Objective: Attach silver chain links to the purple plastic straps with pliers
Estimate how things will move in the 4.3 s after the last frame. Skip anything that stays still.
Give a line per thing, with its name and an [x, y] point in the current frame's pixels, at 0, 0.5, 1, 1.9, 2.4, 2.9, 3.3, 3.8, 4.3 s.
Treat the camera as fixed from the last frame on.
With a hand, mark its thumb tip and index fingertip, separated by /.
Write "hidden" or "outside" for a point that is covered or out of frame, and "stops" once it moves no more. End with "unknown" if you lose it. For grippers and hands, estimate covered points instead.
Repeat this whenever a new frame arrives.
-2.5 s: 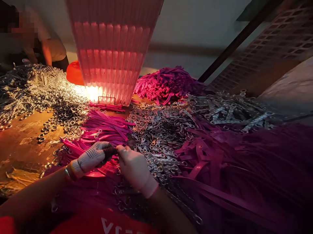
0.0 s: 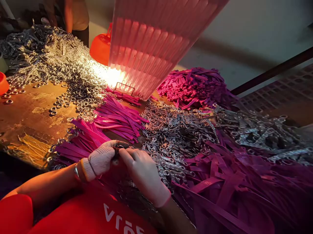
small dark pliers: [117, 150] [118, 152] [119, 153] [120, 157] [145, 141] [138, 137] [131, 133] [123, 145] [120, 148]
silver chain link: [129, 150] [131, 153] [125, 153] [128, 156] [152, 146] [147, 141] [138, 136] [130, 146] [127, 153]
purple plastic strap: hidden hidden hidden hidden hidden [127, 109] [134, 110] [122, 123] [118, 127]
left hand: [126, 154]/[129, 149] [124, 148]/[123, 154] [123, 159]/[124, 158] [129, 159]/[122, 160] [144, 140]/[146, 143] [143, 121]/[140, 118] [135, 130]/[132, 132] [127, 144]/[124, 151] [125, 149]/[124, 154]
right hand: [127, 159]/[119, 151] [135, 157]/[130, 149] [130, 161]/[123, 154] [129, 156]/[127, 161] [151, 146]/[146, 148] [148, 143]/[143, 140] [142, 139]/[138, 132] [136, 148]/[130, 140] [132, 150]/[129, 141]

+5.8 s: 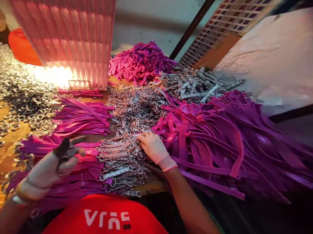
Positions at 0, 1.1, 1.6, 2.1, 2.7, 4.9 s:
small dark pliers: hidden [85, 159] [100, 138] [104, 123] [94, 155] hidden
silver chain link: [137, 139] [91, 154] [109, 142] [111, 130] [99, 147] hidden
purple plastic strap: hidden hidden hidden [85, 112] [90, 134] hidden
right hand: [142, 141]/[139, 140] [94, 156]/[89, 151] [106, 143]/[107, 144] [116, 134]/[112, 129] [101, 147]/[97, 142] [152, 158]/[148, 153]

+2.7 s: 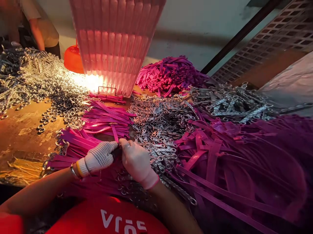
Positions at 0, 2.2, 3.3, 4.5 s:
small dark pliers: [117, 152] hidden [110, 163] hidden
silver chain link: hidden [165, 167] [120, 163] [132, 152]
right hand: [124, 146]/[120, 141] [173, 170]/[169, 164] [121, 163]/[117, 158] [141, 144]/[136, 138]

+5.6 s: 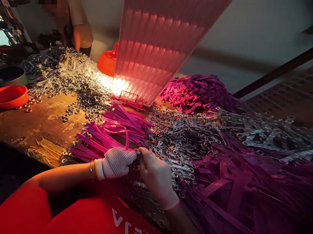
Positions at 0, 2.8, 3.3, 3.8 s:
small dark pliers: [135, 158] [115, 168] [123, 168] [138, 169]
silver chain link: hidden hidden [136, 165] [149, 170]
left hand: [134, 164]/[136, 162] [112, 187]/[116, 166] [131, 167]/[132, 171] [138, 171]/[144, 168]

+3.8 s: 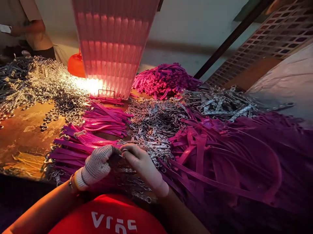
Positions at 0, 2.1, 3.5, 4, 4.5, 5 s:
small dark pliers: [115, 157] [108, 158] [113, 132] [114, 141] [111, 146] [106, 140]
silver chain link: [122, 154] [114, 153] [142, 148] [134, 153] [135, 156] hidden
left hand: [115, 158]/[120, 154] [107, 163]/[111, 163] [112, 132]/[109, 133] [106, 142]/[113, 139] [98, 149]/[116, 142] [102, 147]/[112, 139]
right hand: [124, 152]/[120, 150] [119, 155]/[113, 147] [154, 154]/[151, 153] [147, 156]/[145, 156] [152, 156]/[149, 155] [126, 148]/[124, 148]

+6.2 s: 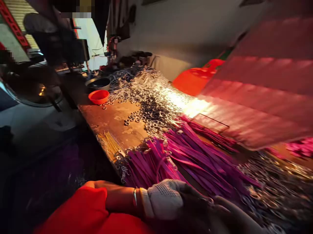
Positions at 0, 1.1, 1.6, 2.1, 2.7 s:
small dark pliers: [196, 201] hidden [179, 215] [138, 217] [206, 168]
left hand: [197, 209]/[204, 201] outside [170, 220]/[178, 227] [139, 219]/[140, 221] [213, 171]/[205, 172]

